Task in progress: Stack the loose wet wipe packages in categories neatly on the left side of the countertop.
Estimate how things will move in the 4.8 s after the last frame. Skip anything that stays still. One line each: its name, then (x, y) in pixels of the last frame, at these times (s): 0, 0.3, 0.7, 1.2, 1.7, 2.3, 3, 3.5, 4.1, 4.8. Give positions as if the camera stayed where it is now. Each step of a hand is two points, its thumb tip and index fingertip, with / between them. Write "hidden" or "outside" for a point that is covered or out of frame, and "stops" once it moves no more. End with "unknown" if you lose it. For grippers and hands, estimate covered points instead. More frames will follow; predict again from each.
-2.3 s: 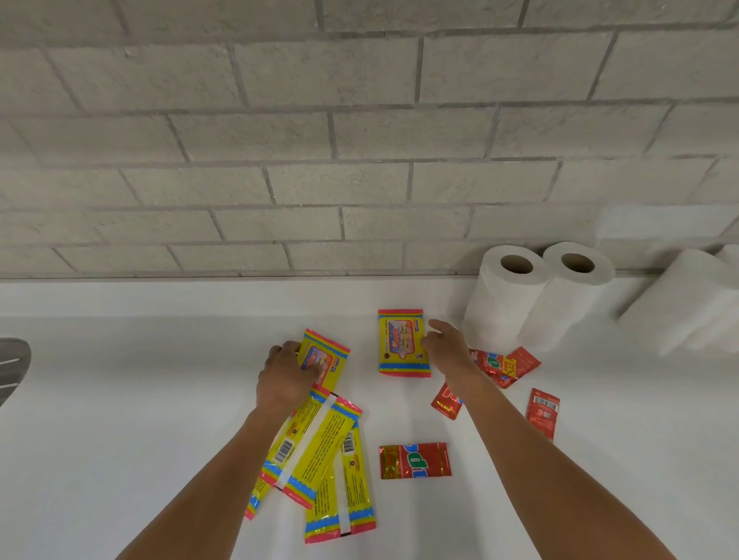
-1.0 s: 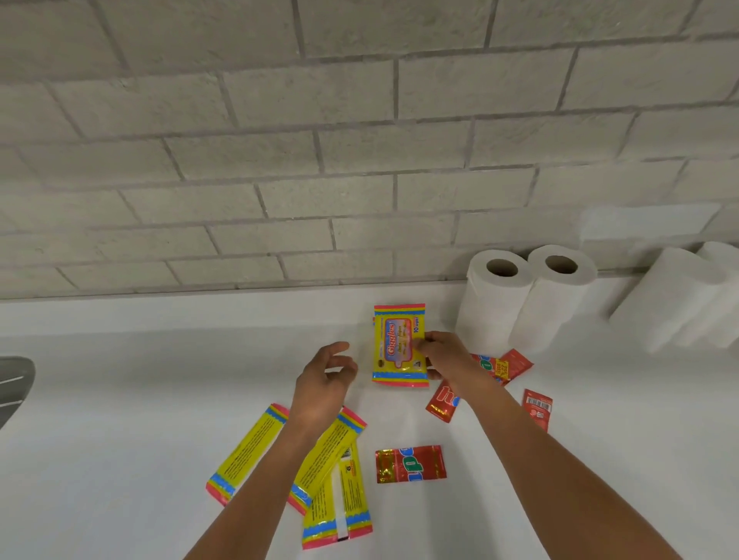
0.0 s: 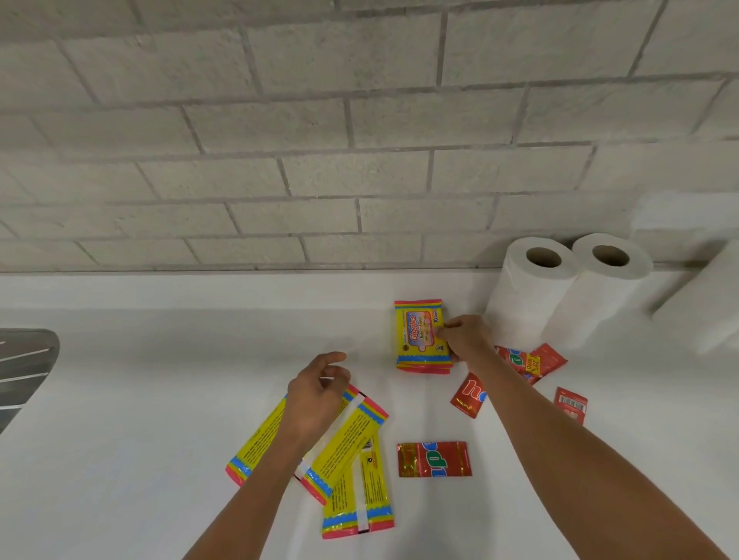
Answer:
yellow wet wipe pack: (343, 445) (343, 445) (351, 432) (331, 395) (363, 397) (417, 357) (421, 330) stops
yellow wet wipe pack: (259, 445) (259, 445) (259, 445) (259, 445) (259, 445) (259, 445) (259, 445) (288, 455) (281, 467) (347, 432)
left hand: (342, 373)/(348, 357) (346, 400)/(340, 375) (369, 454)/(349, 404) (319, 398)/(320, 380) (328, 371)/(336, 353) (365, 387)/(367, 362) (303, 389)/(312, 376) (303, 423)/(283, 393) (294, 430)/(269, 393) (329, 420)/(342, 401)
right hand: (432, 330)/(438, 332) (438, 330)/(443, 340) (442, 348)/(448, 340) (440, 374)/(442, 364) (393, 388)/(391, 377) (432, 353)/(425, 345) (433, 322)/(435, 321) (434, 326)/(441, 338) (426, 336)/(429, 331) (368, 377)/(357, 396)

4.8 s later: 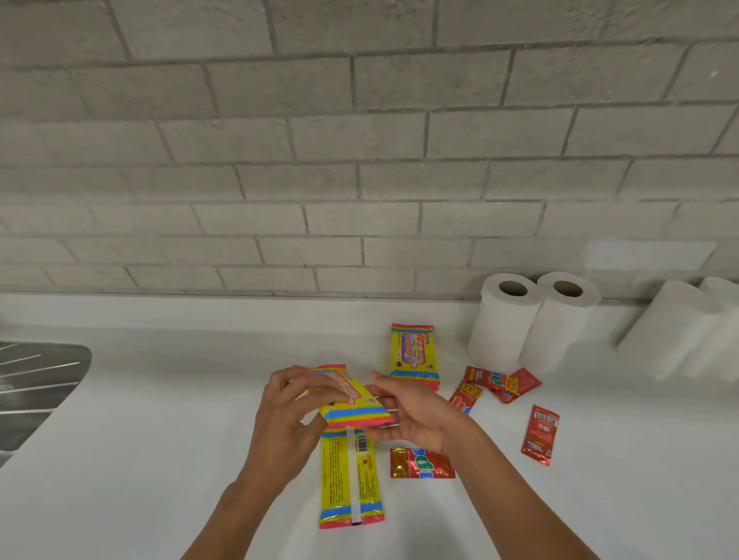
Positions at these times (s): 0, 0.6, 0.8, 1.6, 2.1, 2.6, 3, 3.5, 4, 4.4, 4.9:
yellow wet wipe pack: (350, 400) (359, 375) (358, 367) (367, 352) (360, 357) (364, 357) (364, 357) (364, 357) (364, 357) (364, 357) hidden
yellow wet wipe pack: (350, 476) (350, 476) (350, 476) (350, 476) (350, 476) (350, 476) (349, 476) (348, 449) (351, 431) (351, 396) (362, 358)
left hand: (333, 409)/(346, 390) (316, 393)/(322, 368) (322, 384)/(322, 366) (306, 407)/(306, 389) (306, 411)/(308, 395) (304, 420)/(309, 404) (305, 439)/(309, 424) (306, 441)/(318, 441) (339, 430)/(346, 415) (340, 401)/(326, 376) (349, 362)/(345, 347)
right hand: (367, 377)/(357, 397) (378, 377)/(372, 375) (375, 371)/(371, 368) (382, 349)/(388, 355) (383, 346)/(386, 340) (351, 407)/(356, 393) (372, 425)/(369, 427) (367, 400)/(359, 405) (376, 421)/(374, 421) (397, 409)/(393, 403) (424, 405)/(417, 401)

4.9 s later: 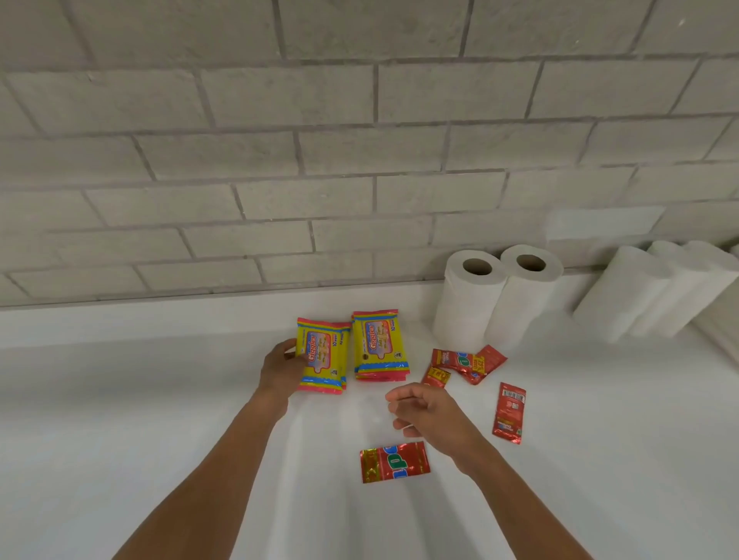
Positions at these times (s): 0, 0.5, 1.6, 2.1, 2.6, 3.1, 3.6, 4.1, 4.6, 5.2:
red wipe sachet with gold end: (435, 378) (435, 378) (435, 378) (433, 393) (432, 404) (412, 403) (353, 415) (234, 384) (213, 355) (217, 356)
left hand: (308, 360)/(302, 343) (344, 377)/(318, 339) (343, 392)/(326, 361) (347, 403)/(330, 375) (364, 413)/(347, 381) (392, 409)/(387, 392) (340, 411)/(342, 408) (214, 383)/(220, 379) (192, 351)/(198, 350) (192, 353)/(200, 342)
right hand: (393, 402)/(386, 399) (405, 405)/(398, 398) (429, 389)/(443, 369) (426, 392)/(443, 368) (434, 393)/(438, 377) (421, 378)/(416, 376) (371, 390)/(371, 385) (334, 412)/(328, 408) (335, 412)/(331, 407) (349, 415)/(342, 412)

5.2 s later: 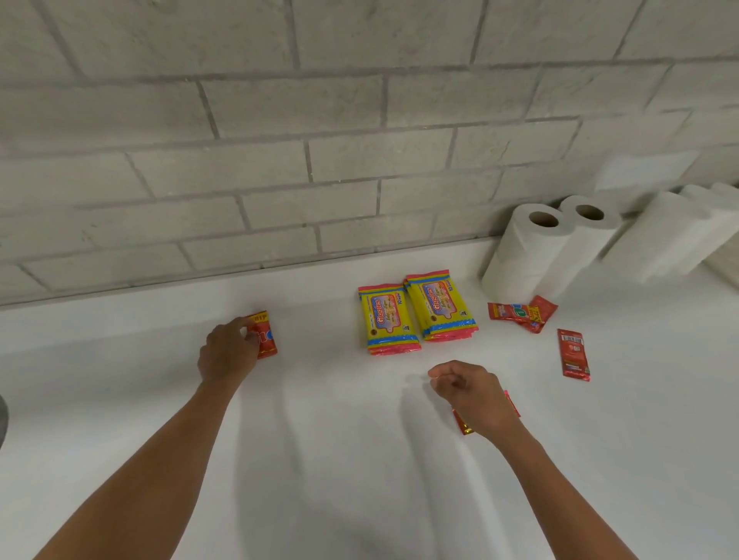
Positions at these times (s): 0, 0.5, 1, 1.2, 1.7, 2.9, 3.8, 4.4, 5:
red wipe sachet with green logo: (479, 418) (479, 418) (477, 413) (477, 409) (430, 395) (280, 328) stops
left hand: (248, 334)/(251, 322) (270, 344)/(267, 328) (312, 366)/(307, 346) (327, 375)/(323, 354) (383, 390)/(390, 380) (271, 327)/(272, 326) (275, 337)/(272, 326) (283, 343)/(276, 328) (344, 343)/(340, 331)
right hand: (440, 376)/(431, 374) (482, 395)/(461, 383) (491, 416)/(477, 388) (489, 416)/(482, 401) (430, 404)/(429, 391) (373, 394)/(370, 389) (387, 397)/(382, 391) (424, 388)/(419, 384) (530, 340)/(523, 338)

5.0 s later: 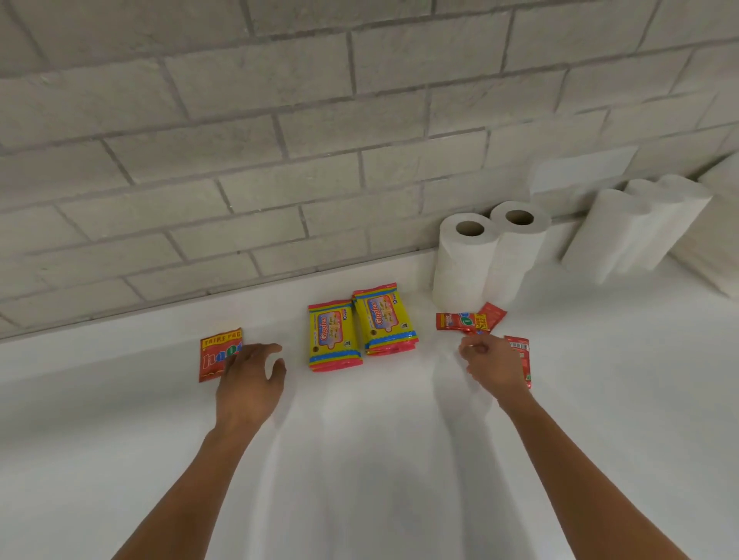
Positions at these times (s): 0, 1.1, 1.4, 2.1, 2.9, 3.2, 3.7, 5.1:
red wipe sachet with colorful logo: (461, 322) (436, 331) (388, 356) (275, 376) (256, 344) stops
red wipe sachet with barcode: (521, 358) (521, 358) (521, 358) (521, 358) (521, 358) (521, 358) (521, 358) (524, 377)
left hand: (279, 361)/(278, 349) (355, 368)/(356, 351) (365, 366)/(363, 347) (262, 367)/(265, 368) (245, 336)/(242, 326) (244, 335)/(243, 329) (251, 342)/(259, 341) (329, 362)/(330, 355)
right hand: (467, 348)/(462, 346) (448, 328)/(443, 324) (405, 337)/(393, 332) (320, 374)/(318, 363) (370, 388)/(370, 376) (374, 390)/(375, 378) (396, 382)/(395, 373) (518, 347)/(516, 340)

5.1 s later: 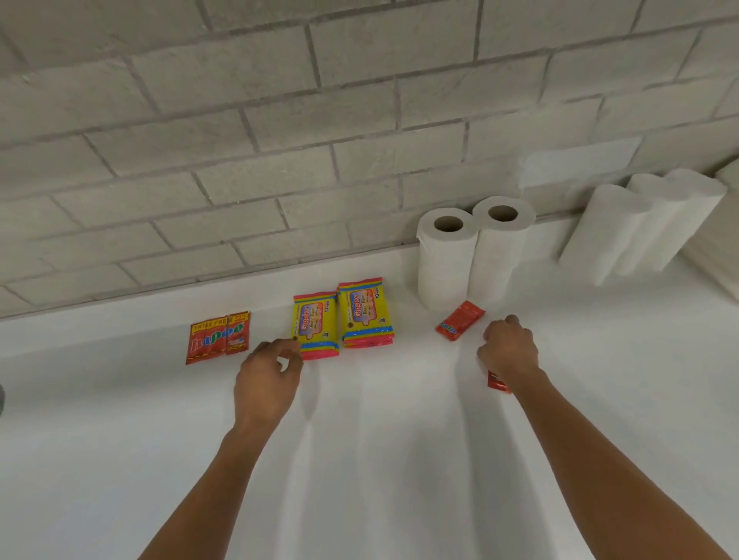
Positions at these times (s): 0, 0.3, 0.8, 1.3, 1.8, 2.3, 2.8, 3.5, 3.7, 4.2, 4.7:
red wipe sachet with barcode: (499, 379) (488, 380) (378, 372) (269, 387) (148, 371) (148, 353) (152, 349) stops
plain red wipe sachet: (460, 321) (460, 321) (460, 321) (460, 321) (460, 321) (460, 321) (460, 321) (460, 321) (460, 321) (459, 319) (446, 328)
left hand: (294, 353)/(298, 346) (307, 363)/(313, 358) (345, 388)/(342, 375) (244, 392)/(249, 387) (135, 361)/(139, 354) (144, 340)/(145, 334) (149, 338)/(145, 339) (156, 338)/(160, 330) (168, 338)/(173, 331) (214, 341)/(217, 337) (255, 353)/(260, 345)
right hand: (493, 348)/(493, 340) (485, 349)/(474, 342) (397, 350)/(385, 333) (297, 392)/(291, 380) (222, 426)/(219, 418) (249, 421)/(245, 415) (266, 426)/(262, 419) (342, 385)/(339, 377) (391, 367)/(387, 357) (463, 342)/(454, 319) (452, 337)/(449, 330)

